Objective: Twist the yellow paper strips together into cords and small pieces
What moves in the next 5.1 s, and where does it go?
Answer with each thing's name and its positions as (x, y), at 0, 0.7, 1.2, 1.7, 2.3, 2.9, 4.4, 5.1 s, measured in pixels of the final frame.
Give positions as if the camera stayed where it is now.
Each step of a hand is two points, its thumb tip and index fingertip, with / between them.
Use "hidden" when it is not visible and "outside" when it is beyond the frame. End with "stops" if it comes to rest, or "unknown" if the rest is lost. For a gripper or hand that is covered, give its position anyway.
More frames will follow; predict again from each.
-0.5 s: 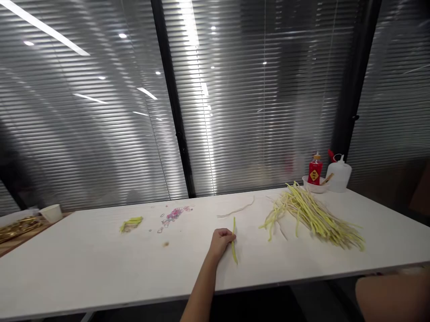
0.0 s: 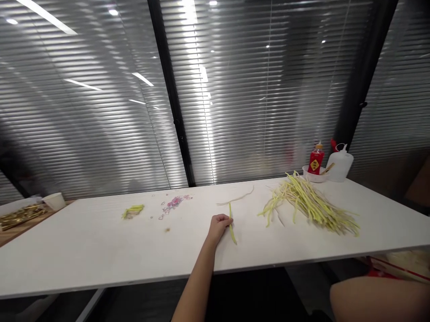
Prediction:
yellow paper strip: (231, 223) (218, 210) (223, 211) (226, 212) (227, 215) (228, 220) (224, 213) (224, 214)
left hand: (233, 220)/(231, 223) (219, 209)/(219, 210) (222, 211)/(222, 212) (219, 210)/(219, 210) (222, 214)/(223, 215) (221, 214)/(223, 215) (224, 210)/(223, 209) (223, 211)/(224, 208)

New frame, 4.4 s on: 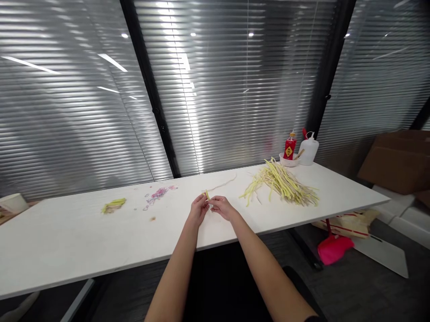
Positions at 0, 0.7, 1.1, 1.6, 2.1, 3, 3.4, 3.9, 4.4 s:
yellow paper strip: (208, 199) (208, 199) (207, 199) (206, 198) (205, 198) (194, 201) hidden hidden hidden
pale pink paper strip: (222, 184) (222, 184) (222, 184) (222, 184) (222, 184) (222, 188) (229, 191) (210, 196) (214, 192)
left hand: (207, 196)/(207, 195) (207, 197)/(207, 195) (206, 197)/(205, 195) (205, 196)/(205, 195) (204, 195)/(203, 195) (186, 196)/(192, 193) (192, 194)/(200, 194) (198, 194)/(199, 192) (201, 198)/(200, 195)
right hand: (210, 201)/(211, 202) (210, 202)/(212, 203) (210, 199)/(209, 196) (210, 199)/(210, 202) (209, 200)/(209, 200) (209, 199)/(206, 195) (218, 193)/(220, 191) (227, 188)/(230, 186) (223, 190)/(225, 185)

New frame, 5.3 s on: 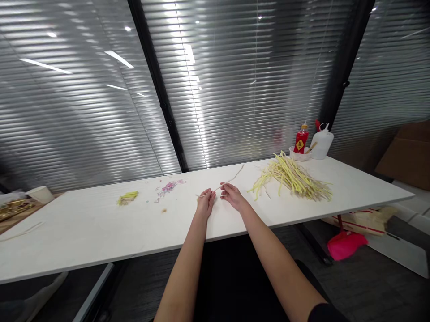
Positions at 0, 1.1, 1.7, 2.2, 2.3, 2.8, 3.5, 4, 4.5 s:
pale pink paper strip: (222, 184) (222, 187) (215, 186) (210, 189) (210, 189) (211, 190) (213, 190) stops
right hand: (225, 186)/(222, 184) (225, 187)/(225, 188) (221, 190)/(220, 193) (220, 195)/(224, 196) (220, 195)/(224, 196) (222, 191)/(224, 191) (223, 190)/(223, 190) (223, 190)/(224, 190) (226, 187)/(225, 186)

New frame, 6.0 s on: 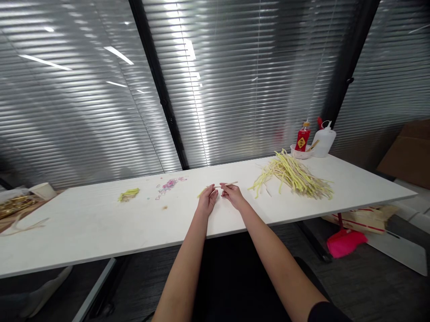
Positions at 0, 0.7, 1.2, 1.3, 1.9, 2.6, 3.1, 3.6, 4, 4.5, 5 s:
right hand: (223, 186)/(221, 184) (224, 185)/(226, 185) (224, 185)/(227, 184) (224, 185)/(226, 184) (221, 189)/(221, 186) (221, 190)/(220, 187) (220, 191)/(219, 185) (219, 194)/(214, 184) (220, 195)/(214, 186) (220, 192)/(215, 185) (218, 192)/(215, 188)

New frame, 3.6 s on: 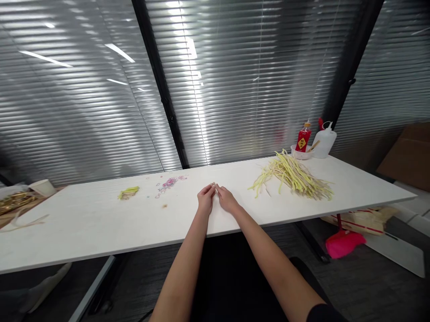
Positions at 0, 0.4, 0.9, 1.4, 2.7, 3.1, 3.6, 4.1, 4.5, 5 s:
pale pink paper strip: (216, 187) (216, 186) (215, 186) (216, 188) (217, 188) (208, 182) (204, 184) (204, 185) (211, 185) (212, 185)
right hand: (219, 193)/(214, 183) (220, 194)/(214, 185) (219, 191)/(215, 185) (218, 191)/(215, 188) (224, 187)/(222, 184) (229, 185)/(228, 182) (229, 186)/(228, 183) (229, 186)/(228, 183) (220, 189)/(218, 183) (221, 190)/(216, 185)

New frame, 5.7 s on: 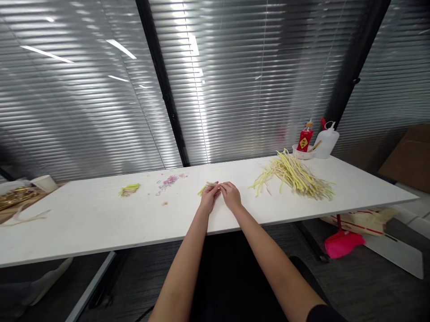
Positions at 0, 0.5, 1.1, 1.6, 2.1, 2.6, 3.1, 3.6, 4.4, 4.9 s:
pale pink paper strip: (213, 183) (214, 185) (214, 185) (213, 185) (215, 186) (216, 187) (216, 186) (203, 181) hidden hidden
left hand: (218, 185)/(219, 184) (218, 186)/(217, 185) (215, 184)/(216, 183) (215, 185)/(214, 184) (216, 186)/(214, 187) (215, 185)/(214, 186) (214, 184)/(212, 187) (207, 184)/(202, 187) (211, 185)/(207, 181) (211, 184)/(210, 182)
right hand: (222, 187)/(218, 185) (220, 188)/(218, 189) (220, 188)/(218, 188) (221, 187)/(217, 186) (222, 188)/(217, 188) (221, 188)/(218, 187) (221, 188)/(218, 188) (237, 179)/(247, 175) (240, 183)/(252, 178) (240, 182)/(248, 176)

